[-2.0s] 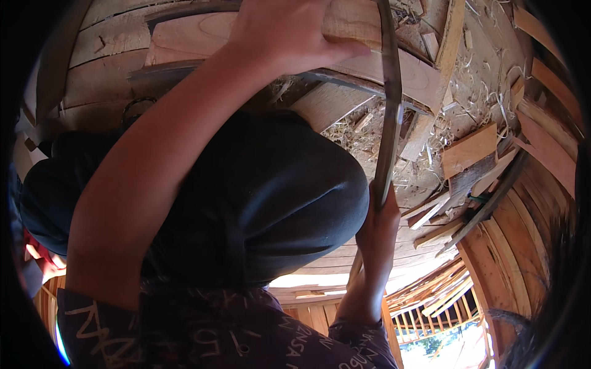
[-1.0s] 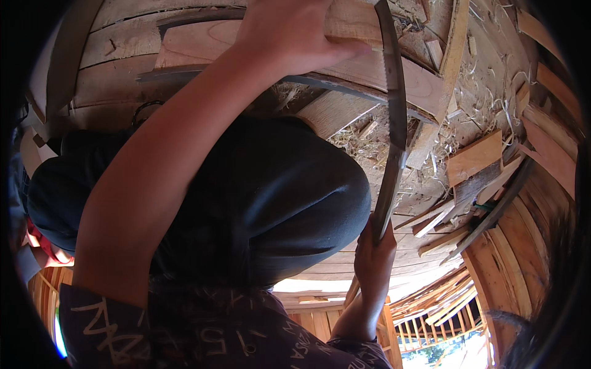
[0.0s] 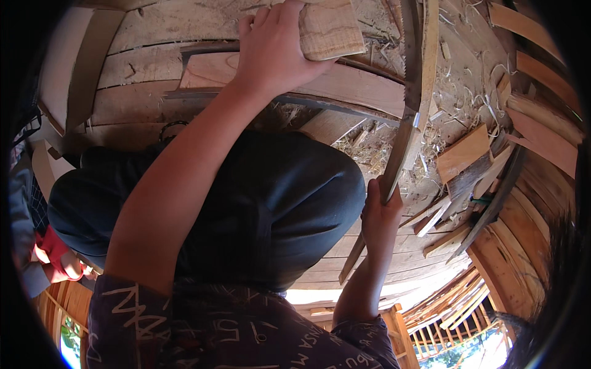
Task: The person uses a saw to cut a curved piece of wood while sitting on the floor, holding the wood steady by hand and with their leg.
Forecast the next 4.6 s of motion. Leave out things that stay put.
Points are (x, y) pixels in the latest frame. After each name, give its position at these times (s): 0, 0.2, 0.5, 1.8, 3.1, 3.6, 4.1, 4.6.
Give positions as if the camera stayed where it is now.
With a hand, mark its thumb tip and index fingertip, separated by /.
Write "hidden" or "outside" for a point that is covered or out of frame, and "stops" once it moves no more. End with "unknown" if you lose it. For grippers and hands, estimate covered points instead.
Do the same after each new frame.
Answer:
long-handled hand saw: (407, 129) (391, 161) (396, 170) (352, 143) (413, 126) (439, 173) (430, 174) (130, 126)
small wooden block: (327, 30) (284, 21) (182, 26) (159, 40) (168, 57) (181, 54) (186, 53) (179, 58)
long pale tapered wood strip: (428, 69) (428, 69) (428, 69) (428, 69) (436, 72) (443, 125) (391, 149) (124, 96)
left hand: (332, 50)/(304, 8) (295, 58)/outside (146, 92)/(110, 37) (159, 77)/(141, 46) (165, 77)/(149, 40) (170, 76)/(154, 35) (169, 73)/(177, 53) (136, 95)/(181, 76)
right hand: (372, 179)/(371, 184) (354, 215)/(353, 219) (334, 218)/(341, 226) (323, 202)/(342, 200) (390, 145)/(403, 147) (417, 174)/(414, 178) (320, 218)/(324, 205) (153, 221)/(170, 209)

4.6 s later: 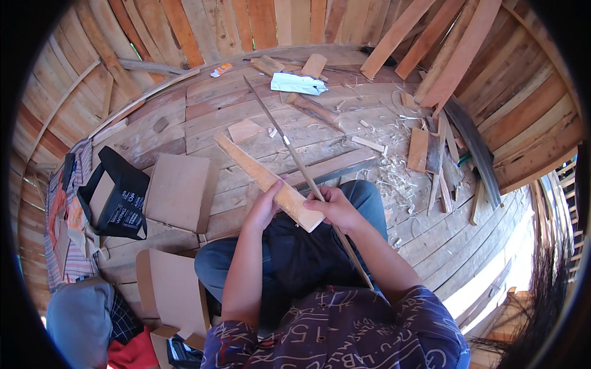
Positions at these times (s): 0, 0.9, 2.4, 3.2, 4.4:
long-handled hand saw: (298, 164) (387, 158) (387, 157) (385, 155) (396, 176)
long pale tapered wood strip: (270, 183) (272, 94) (297, 182) (306, 177) (325, 236)
left hand: (278, 179)/(286, 177) (253, 169)/(245, 165) (278, 206)/(269, 189) (294, 203)/(282, 185) (305, 258)/(292, 229)
right hand: (304, 203)/(308, 203) (377, 183)/(381, 186) (377, 180)/(381, 185) (376, 182)/(377, 185) (384, 207)/(388, 209)

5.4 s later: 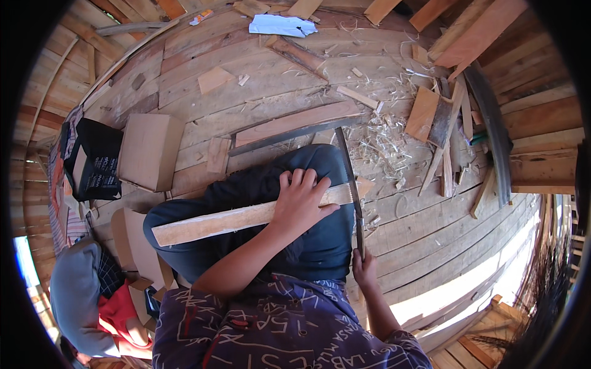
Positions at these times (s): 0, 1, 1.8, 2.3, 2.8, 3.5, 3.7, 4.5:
long-handled hand saw: (357, 212) (366, 218) (369, 209) (377, 211) (377, 210) (379, 207) (377, 226) (382, 200)
long pale tapered wood strip: (261, 214) (263, 207) (264, 207) (267, 204) (270, 204) (271, 202) (272, 202) (262, 205)
left hand: (335, 208)/(323, 186) (341, 199)/(330, 177) (339, 196)/(332, 175) (341, 193)/(333, 173) (341, 195)/(333, 174) (340, 196)/(338, 170) stops
right hand: (353, 250)/(356, 255) (358, 250)/(360, 256) (358, 239)/(359, 244) (360, 243)/(360, 247) (361, 239)/(362, 247) (361, 241)/(361, 252) (361, 251)/(361, 261) (364, 236)/(364, 245)

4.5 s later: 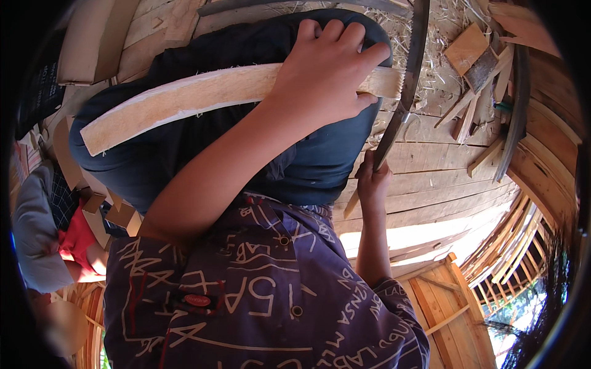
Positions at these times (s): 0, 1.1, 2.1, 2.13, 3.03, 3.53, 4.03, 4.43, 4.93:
long-handled hand saw: (401, 115) (400, 116) (400, 118) (399, 127) (388, 139) (387, 143) (384, 156) (388, 136) (386, 140)
long pale tapered wood strip: (238, 85) (237, 86) (225, 92) (225, 92) (236, 87) (236, 86) (229, 93) stops
right hand: (367, 152)/(362, 162) (370, 151)/(366, 168) (367, 157)/(366, 168) (366, 162)/(364, 173) (356, 168)/(355, 179) (353, 172)/(352, 181) (352, 181)/(351, 190) (363, 165)/(361, 177) (358, 164)/(355, 170)

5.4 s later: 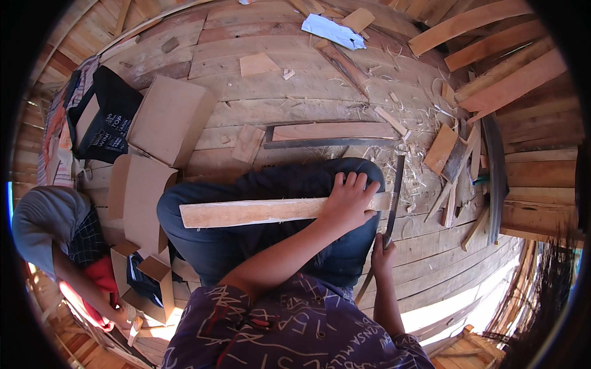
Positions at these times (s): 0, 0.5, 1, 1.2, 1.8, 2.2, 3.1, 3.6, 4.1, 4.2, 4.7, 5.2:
right hand: (377, 234)/(375, 244) (376, 233)/(375, 248) (378, 230)/(376, 245) (379, 227)/(377, 242) (380, 230)/(379, 244) (378, 232)/(377, 247) (378, 232)/(379, 247) (377, 241)/(378, 254) (379, 235)/(381, 250) (376, 242)/(380, 256) (377, 238)/(379, 254) (375, 229)/(377, 243)

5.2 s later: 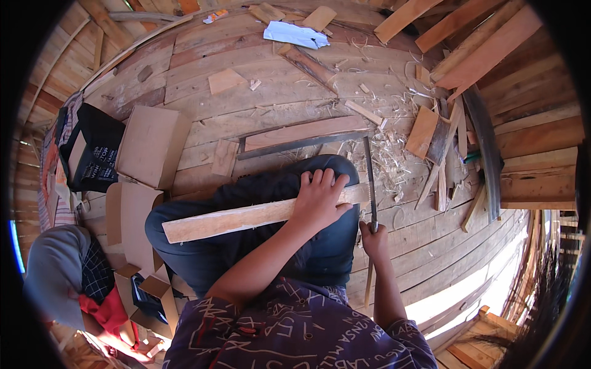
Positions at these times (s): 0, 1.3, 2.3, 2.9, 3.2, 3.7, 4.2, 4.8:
long-handled hand saw: (374, 210) (377, 216) (379, 213) (376, 222) (370, 212) (368, 213) (366, 211) (369, 227)
long pale tapered wood strip: (268, 213) (266, 214) (269, 224) (276, 220) (281, 218) (283, 216) (286, 214) (289, 213)

